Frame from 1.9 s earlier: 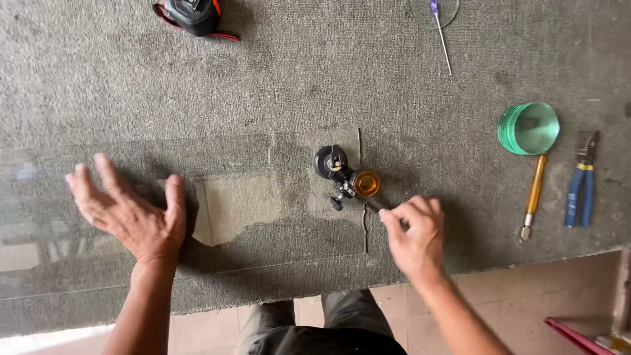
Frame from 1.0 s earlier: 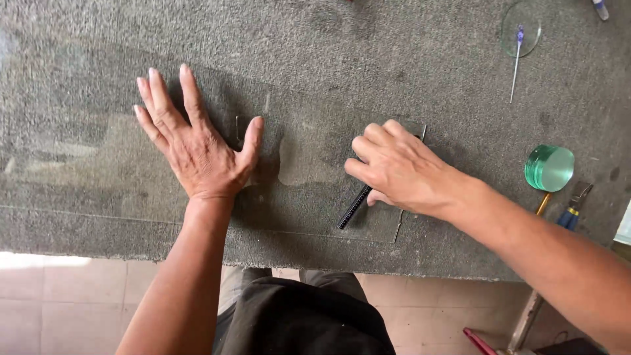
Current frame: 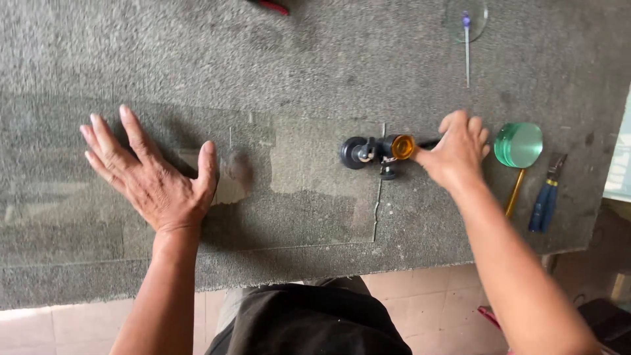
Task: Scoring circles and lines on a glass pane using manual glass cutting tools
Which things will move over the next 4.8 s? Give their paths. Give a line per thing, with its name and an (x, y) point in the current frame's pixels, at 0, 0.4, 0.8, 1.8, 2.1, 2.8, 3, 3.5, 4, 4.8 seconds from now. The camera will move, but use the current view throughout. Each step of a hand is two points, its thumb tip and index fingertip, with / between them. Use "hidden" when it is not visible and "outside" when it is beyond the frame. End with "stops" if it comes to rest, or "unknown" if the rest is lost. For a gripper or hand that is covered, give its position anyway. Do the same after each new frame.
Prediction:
black circle glass cutter with orange cap: (383, 152) (378, 160) (382, 163) (383, 166) (380, 83) (360, 58) (360, 58) (360, 58) (360, 51) (372, 226)
yellow-handled glass cutter: (514, 197) (514, 197) (514, 197) (514, 197) (505, 197) (377, 177) (396, 173) (439, 161) (459, 155) (459, 155)
left hand: (212, 141)/(121, 110) (210, 140)/(121, 109) (258, 158)/(200, 117) (372, 185)/(368, 157) (380, 94)/(357, 74) (219, 158)/(166, 149) (223, 155)/(169, 142) (228, 153)/(172, 137) (352, 61)/(331, 46) (354, 233)/(364, 213)
right hand: (406, 152)/(443, 130) (392, 170)/(433, 158) (424, 142)/(438, 125) (497, 183)/(502, 186) (500, 205)/(510, 213) (388, 191)/(388, 185) (406, 186)/(409, 182) (444, 175)/(450, 172) (403, 90)/(418, 68) (406, 237)/(409, 229)

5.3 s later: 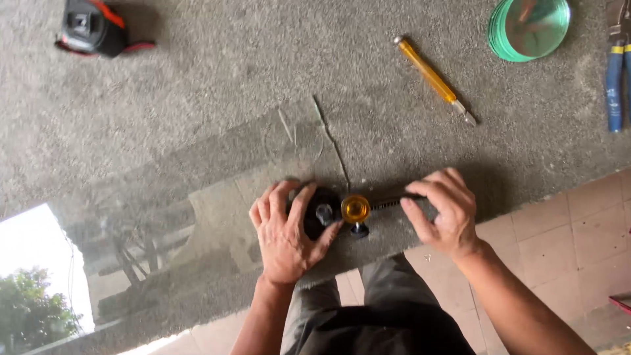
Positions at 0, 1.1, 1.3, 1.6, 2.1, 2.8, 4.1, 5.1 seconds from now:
black circle glass cutter with orange cap: (350, 211) (348, 214) (350, 213) (349, 208) (350, 206) (325, 221) (352, 207) (352, 207)
thin swab stick with purple tip: hidden hidden hidden hidden hidden hidden outside (372, 143)
left hand: (342, 224)/(314, 185) (334, 222)/(315, 192) (339, 224)/(313, 191) (343, 230)/(316, 189) (338, 224)/(317, 191) (335, 223)/(316, 191) (162, 206)/(119, 220) (170, 199)/(126, 213)
right hand: (403, 198)/(405, 192) (407, 187)/(406, 184) (406, 189)/(407, 186) (403, 190)/(404, 187) (405, 190)/(407, 188) (312, 239)/(324, 218) outside (392, 139)/(393, 158)

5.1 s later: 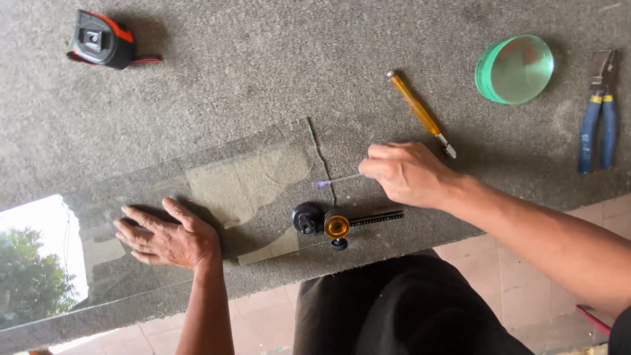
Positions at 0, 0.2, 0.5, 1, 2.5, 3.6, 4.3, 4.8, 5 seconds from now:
black circle glass cutter with orange cap: (333, 223) (333, 223) (333, 223) (333, 223) (333, 223) (330, 224) (329, 232) (289, 241) (266, 269)
thin swab stick with purple tip: (349, 177) (340, 190) (316, 189) (281, 233) (379, 32) hidden hidden hidden hidden
left hand: (166, 200)/(126, 209) (165, 199)/(123, 209) (166, 201)/(122, 210) (163, 201)/(118, 210) (167, 203)/(117, 208) (191, 183)/(153, 183) (177, 203)/(127, 207) (119, 217)/(61, 229) (132, 212)/(73, 222)
right hand: (373, 164)/(373, 181) (361, 171)/(364, 189) (344, 167)/(343, 185) (304, 253)/(303, 246) (392, 65)/(394, 81) (377, 223)/(383, 217) (379, 232)/(384, 233) (277, 285)/(288, 295) (283, 279)/(292, 281)

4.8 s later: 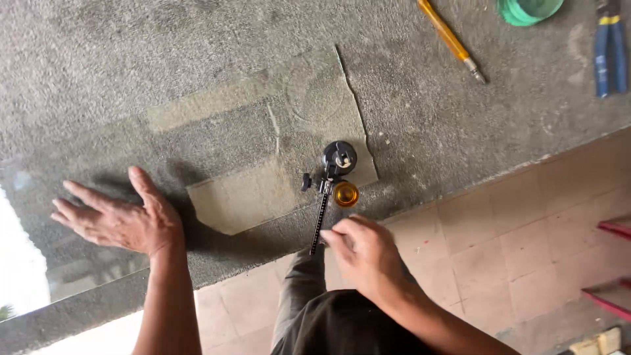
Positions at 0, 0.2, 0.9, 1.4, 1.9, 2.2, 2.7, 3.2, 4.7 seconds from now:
black circle glass cutter with orange cap: (333, 182) (322, 193) (320, 173) (365, 140) (372, 158) (372, 159) (365, 174) (367, 126) outside
yellow-handled glass cutter: (450, 37) (450, 37) (450, 37) (450, 37) (450, 37) (450, 37) (450, 37) (450, 37) (395, 172)
left hand: (135, 169)/(64, 185) (152, 160)/(79, 175) (156, 153)/(71, 177) (151, 153)/(68, 176) (149, 159)/(63, 177) (171, 167)/(81, 170) (374, 170)/(346, 143) (362, 147)/(357, 133) (173, 167)/(114, 171)
right hand: (323, 233)/(336, 245) (339, 209)/(350, 209) (294, 175)/(284, 111) (389, 113)/(428, 72) (390, 163)/(442, 136) (413, 145)/(436, 119) (344, 170)/(344, 148) (452, 63)/(458, 71) (403, 188)/(407, 177)

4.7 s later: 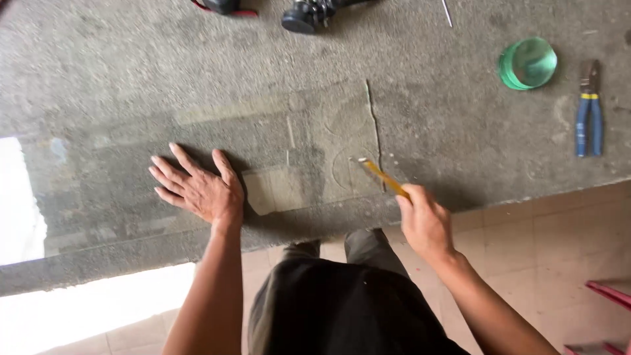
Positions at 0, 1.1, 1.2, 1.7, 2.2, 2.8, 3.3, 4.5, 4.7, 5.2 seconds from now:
yellow-handled glass cutter: (394, 185) (361, 104) (355, 102) (349, 97) (340, 101) (339, 118) (354, 141) (345, 180) (346, 187) (355, 207)
left hand: (218, 151)/(173, 146) (218, 145)/(168, 138) (214, 140)/(166, 139) stops
right hand: (399, 200)/(403, 192) (339, 92)/(336, 93) (335, 94)/(332, 93) (329, 88)/(331, 85) (320, 88)/(328, 96) (325, 105)/(332, 117) (336, 128)/(346, 141) (332, 164)/(339, 176) (333, 172)/(342, 185) (343, 192)/(349, 201)

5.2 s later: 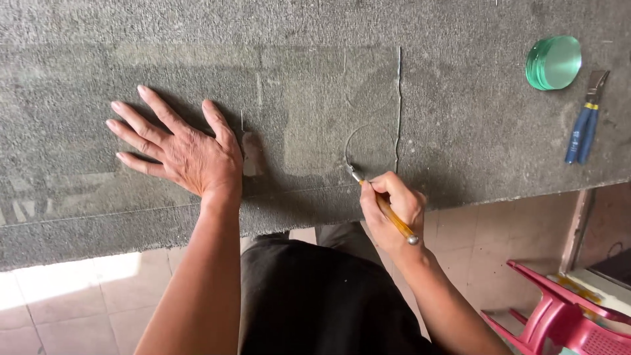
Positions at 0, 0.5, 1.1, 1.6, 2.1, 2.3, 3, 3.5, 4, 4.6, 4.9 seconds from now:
yellow-handled glass cutter: (382, 203) (381, 204) (457, 173) (422, 123) (431, 123) (455, 122) (486, 158) (406, 181) (424, 161) (421, 78) (440, 90)
long clear glass pane: (177, 126) (177, 126) (177, 126) (134, 139) (137, 138) (154, 137) (148, 123) (146, 123) (142, 129) (141, 146) (148, 145)
left hand: (207, 97)/(139, 90) (208, 98)/(140, 89) (215, 167)/(186, 173) (237, 187)/(244, 200) (247, 177)/(257, 194) (244, 180)/(261, 174) (229, 175)/(256, 170) (232, 176)/(258, 172) (228, 178)/(256, 175) (229, 195)/(252, 191) (234, 192)/(253, 188)
right hand: (367, 184)/(373, 195) (366, 185)/(373, 199) (435, 174)/(429, 161) (409, 124)/(403, 112) (417, 126)/(408, 116) (435, 130)/(424, 114) (478, 165)/(462, 149) (422, 169)/(401, 170) (438, 157)/(414, 152) (442, 74)/(414, 72) (464, 77)/(450, 83)

